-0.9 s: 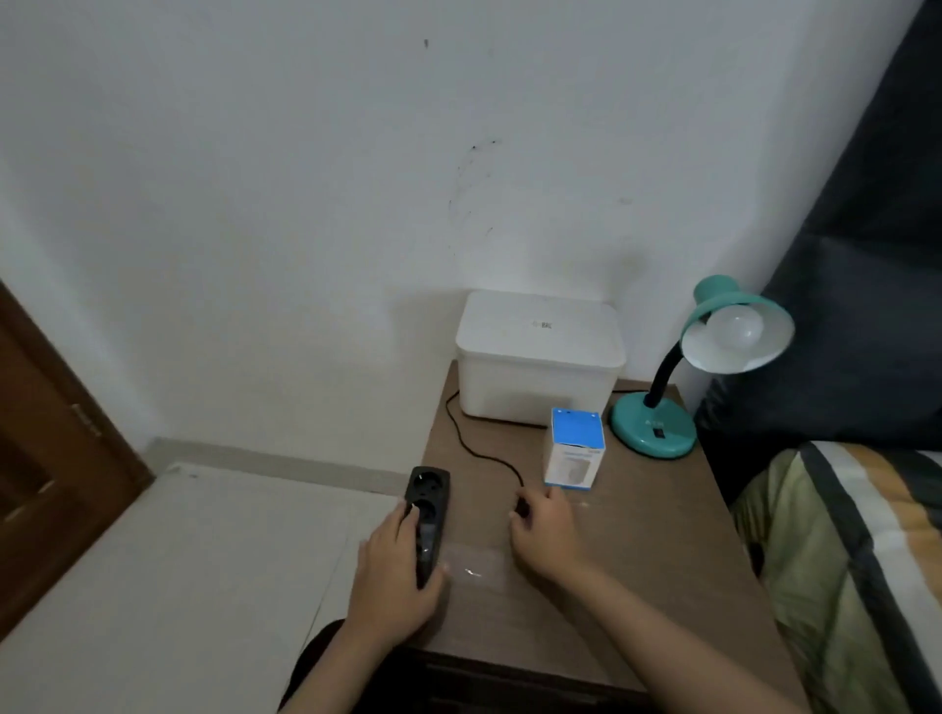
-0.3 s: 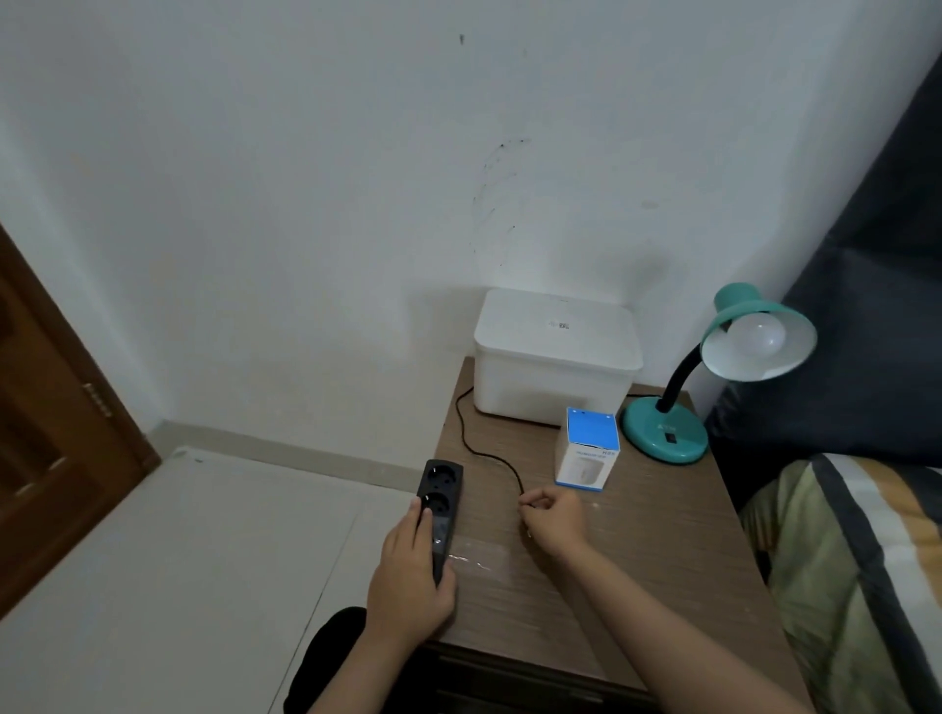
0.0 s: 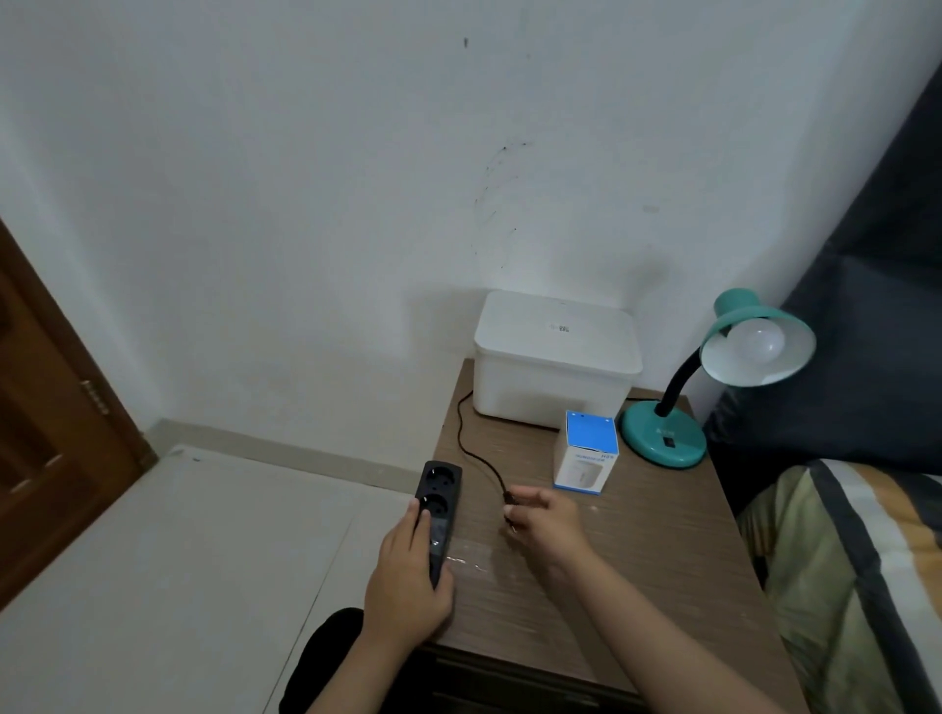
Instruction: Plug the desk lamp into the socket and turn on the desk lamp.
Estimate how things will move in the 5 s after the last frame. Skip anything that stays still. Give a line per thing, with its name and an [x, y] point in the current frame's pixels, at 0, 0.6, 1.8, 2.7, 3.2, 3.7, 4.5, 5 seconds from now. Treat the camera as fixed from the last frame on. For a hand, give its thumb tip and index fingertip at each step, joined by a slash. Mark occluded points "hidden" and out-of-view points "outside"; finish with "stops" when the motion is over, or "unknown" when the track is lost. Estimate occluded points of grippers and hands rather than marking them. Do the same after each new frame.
black lamp plug with cord: [509, 511] [464, 488] [444, 480] [445, 476] [437, 476] stops
left hand: [451, 563]/[427, 506] [451, 562]/[426, 505] [449, 561]/[426, 507] [455, 558]/[426, 505] [584, 569]/[570, 530] [659, 499]/[646, 467] [665, 482]/[650, 440] [662, 483]/[645, 442]
right hand: [504, 514]/[505, 493] [460, 474]/[471, 465] [434, 475]/[443, 479] [461, 491]/[441, 466] [615, 531]/[605, 525] [684, 459]/[682, 444] [679, 455]/[673, 440] [679, 456]/[668, 445]

